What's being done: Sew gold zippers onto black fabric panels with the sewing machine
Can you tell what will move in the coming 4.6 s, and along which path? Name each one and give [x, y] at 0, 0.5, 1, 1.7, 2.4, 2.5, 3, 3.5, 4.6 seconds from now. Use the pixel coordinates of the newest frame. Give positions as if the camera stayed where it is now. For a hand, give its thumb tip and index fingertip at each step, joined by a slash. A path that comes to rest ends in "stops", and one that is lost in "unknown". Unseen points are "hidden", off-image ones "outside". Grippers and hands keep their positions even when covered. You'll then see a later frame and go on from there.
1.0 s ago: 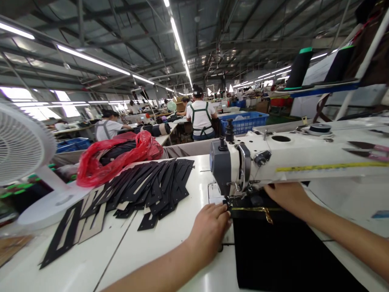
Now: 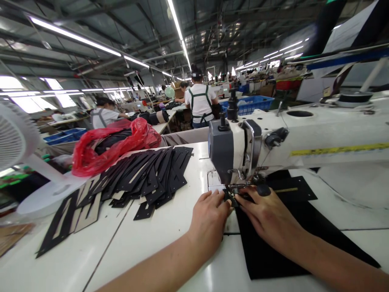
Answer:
black fabric panel with gold zipper: [286, 225] [287, 223] [283, 220] [285, 218] [288, 220] [294, 224] outside hidden [205, 283]
left hand: [229, 205]/[232, 207] [232, 205]/[233, 208] [231, 199]/[234, 206] [228, 199]/[230, 204] [229, 207]/[233, 207] [227, 219]/[234, 210] outside/[254, 276] unknown
right hand: [246, 204]/[235, 198] [246, 203]/[234, 199] [246, 201]/[234, 198] [245, 198]/[232, 193] [244, 202]/[240, 187] [252, 213]/[250, 192] outside unknown

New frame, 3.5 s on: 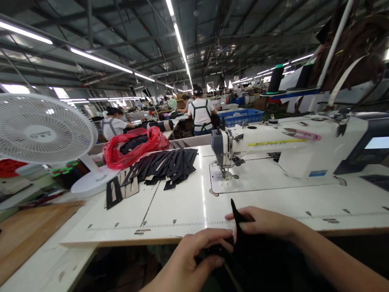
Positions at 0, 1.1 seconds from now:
black fabric panel with gold zipper: [255, 255] [210, 212]
left hand: [219, 257]/[233, 232] [203, 203]/[202, 189]
right hand: [236, 226]/[228, 222] [221, 223]/[223, 199]

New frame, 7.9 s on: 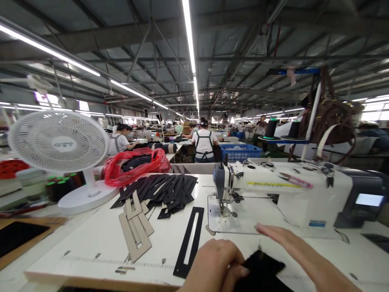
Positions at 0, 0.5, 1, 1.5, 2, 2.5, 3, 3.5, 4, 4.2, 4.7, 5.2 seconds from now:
black fabric panel with gold zipper: [261, 274] [250, 246] [238, 259] [254, 258] [249, 256] [251, 259] [251, 252] [248, 251] [248, 255] [250, 256] [251, 258] [250, 254]
black slotted zipper trim strip: [190, 241] [190, 241] [190, 241] [190, 241] [190, 241] [190, 241] [190, 241] [190, 246] [202, 256] [201, 249] [229, 254] [230, 246]
left hand: [237, 268]/[238, 269] [234, 241]/[235, 239] [214, 253]/[217, 233] [236, 274]/[224, 222] [236, 273]/[224, 222] [232, 262]/[225, 244] [234, 276]/[230, 233] outside/[193, 233] [192, 264]/[203, 242] [191, 234]/[202, 226] [221, 242]/[227, 235] [218, 239]/[225, 235]

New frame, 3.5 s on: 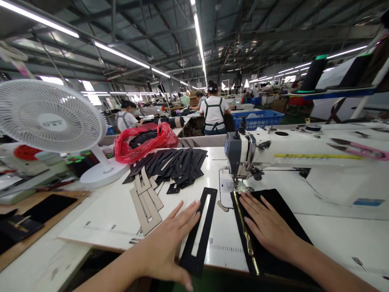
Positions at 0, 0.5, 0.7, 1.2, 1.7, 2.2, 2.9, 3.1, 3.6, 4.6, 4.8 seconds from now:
black fabric panel with gold zipper: [270, 231] [270, 236] [272, 237] [274, 240] [273, 235] [274, 235] [271, 227] [272, 225] [270, 209] [267, 202] [267, 205]
black slotted zipper trim strip: [200, 230] [215, 240] [213, 231] [247, 237] [249, 229] [250, 226] [246, 222] [245, 219] [247, 206] [244, 200] [245, 201]
left hand: [192, 280]/[204, 213] [204, 242]/[216, 221] [202, 211]/[215, 203] [237, 220]/[244, 213] [233, 217]/[241, 212] [230, 218]/[239, 214] [239, 216]/[242, 210] [239, 214]/[243, 208] [241, 198]/[243, 195] stops
right hand: [246, 218]/[239, 199] [249, 224]/[240, 203] [248, 224]/[240, 204] [253, 226]/[241, 205] [251, 227]/[239, 204] [251, 228]/[240, 205] [252, 228]/[240, 207] [253, 228]/[240, 206] [253, 207]/[242, 191] [254, 206]/[241, 186] [254, 206]/[240, 187]

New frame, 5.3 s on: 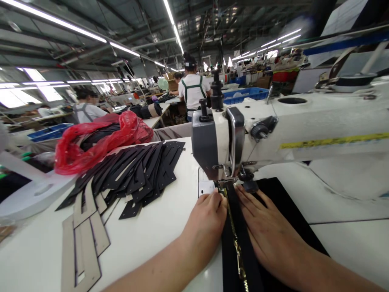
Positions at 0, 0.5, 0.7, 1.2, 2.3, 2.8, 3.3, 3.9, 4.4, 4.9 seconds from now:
black fabric panel with gold zipper: [267, 231] [266, 218] [270, 223] [271, 209] [257, 188] [263, 189] [269, 195] [265, 197] [263, 190] [258, 183]
black slotted zipper trim strip: [236, 239] [234, 228] [235, 230] [234, 216] [231, 196] [235, 197] [233, 198] [229, 198] [228, 192] [227, 187]
left hand: [225, 208]/[229, 204] [221, 202]/[225, 201] [224, 223]/[232, 219] [221, 212]/[228, 210] [222, 209]/[222, 200] [226, 209]/[228, 203] [222, 209]/[229, 205] [226, 223]/[232, 219] [223, 210]/[227, 206] [220, 201]/[223, 200]
right hand: [243, 220]/[227, 196] [241, 208]/[226, 189] [251, 234]/[230, 211] [248, 222]/[227, 202] [238, 200]/[227, 200] [237, 189]/[233, 191] [234, 179]/[237, 185] [252, 220]/[230, 211] [246, 204]/[227, 200] [240, 190]/[230, 193]

